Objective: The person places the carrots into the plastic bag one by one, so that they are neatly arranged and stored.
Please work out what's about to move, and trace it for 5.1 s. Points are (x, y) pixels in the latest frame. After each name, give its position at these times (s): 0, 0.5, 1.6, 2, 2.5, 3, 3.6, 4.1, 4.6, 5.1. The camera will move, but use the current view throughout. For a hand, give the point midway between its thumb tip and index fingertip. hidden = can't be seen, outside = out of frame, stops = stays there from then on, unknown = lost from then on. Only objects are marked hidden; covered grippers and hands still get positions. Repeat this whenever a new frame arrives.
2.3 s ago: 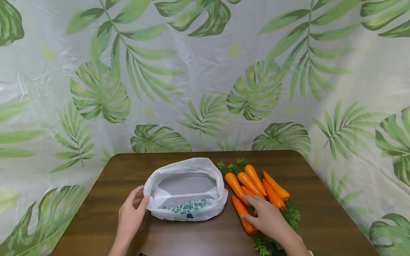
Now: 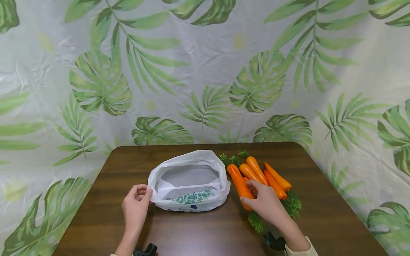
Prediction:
orange carrot with green top: (243, 191) (233, 179) (208, 156) (197, 160) (186, 176) (189, 187) (189, 199) (193, 197) stops
right hand: (244, 190) (236, 181) (210, 161) (199, 163) (193, 180) (198, 189) (200, 197) (201, 188) (213, 177) (235, 174)

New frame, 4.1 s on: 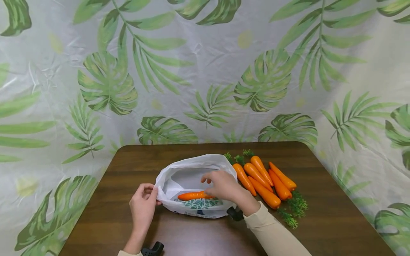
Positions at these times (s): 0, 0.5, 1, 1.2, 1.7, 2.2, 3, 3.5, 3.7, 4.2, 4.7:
orange carrot with green top: (266, 194) (266, 194) (266, 194) (266, 194) (266, 194) (262, 192) (260, 183) (240, 170) (230, 168) (213, 164) (200, 165)
right hand: (206, 187) (218, 176) (240, 173) (250, 177) (263, 189) (264, 193) (264, 183) (246, 173) (237, 170) (220, 166) (207, 167)

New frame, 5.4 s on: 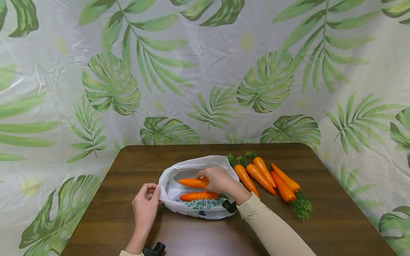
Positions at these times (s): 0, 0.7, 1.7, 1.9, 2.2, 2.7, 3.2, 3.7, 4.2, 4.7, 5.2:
orange carrot with green top: (284, 188) (284, 188) (284, 188) (284, 188) (284, 188) (284, 188) (284, 188) (286, 185) (282, 185) (262, 175) (234, 161)
right hand: (205, 182) (204, 185) (216, 171) (225, 167) (242, 165) (260, 178) (280, 183) (286, 185) (284, 186) (264, 175) (236, 164)

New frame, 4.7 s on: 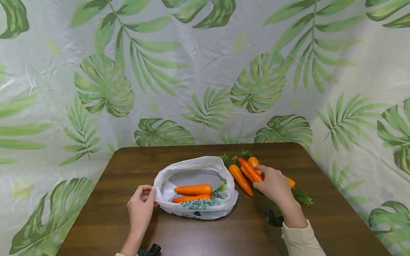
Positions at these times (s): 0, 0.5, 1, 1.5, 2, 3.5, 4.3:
orange carrot with green top: (252, 172) (226, 160) (208, 154) (199, 156) (189, 168) (197, 181) (197, 181)
right hand: (257, 174) (230, 164) (213, 158) (203, 159) (196, 170) (206, 169) (230, 160)

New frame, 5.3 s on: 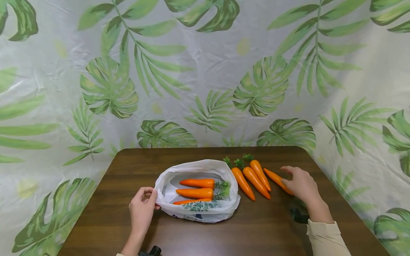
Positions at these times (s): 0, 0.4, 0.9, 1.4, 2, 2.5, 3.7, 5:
orange carrot with green top: (278, 181) (278, 180) (278, 181) (280, 179) (271, 171) (253, 166) (216, 168) (197, 170)
right hand: (281, 174) (285, 181) (287, 186) (288, 184) (278, 177) (262, 171) (223, 171) (205, 169)

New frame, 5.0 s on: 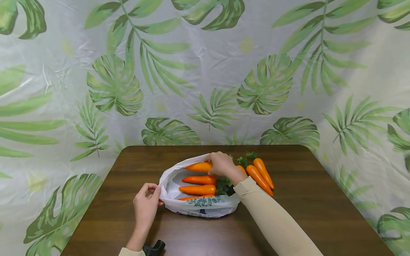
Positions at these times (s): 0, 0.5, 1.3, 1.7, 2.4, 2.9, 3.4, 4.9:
orange carrot with green top: (242, 172) (242, 172) (242, 172) (242, 172) (242, 172) (242, 172) (248, 179) (248, 175)
right hand: (208, 167) (204, 166) (213, 167) (213, 166) (229, 158) (244, 168) (248, 179) (249, 178)

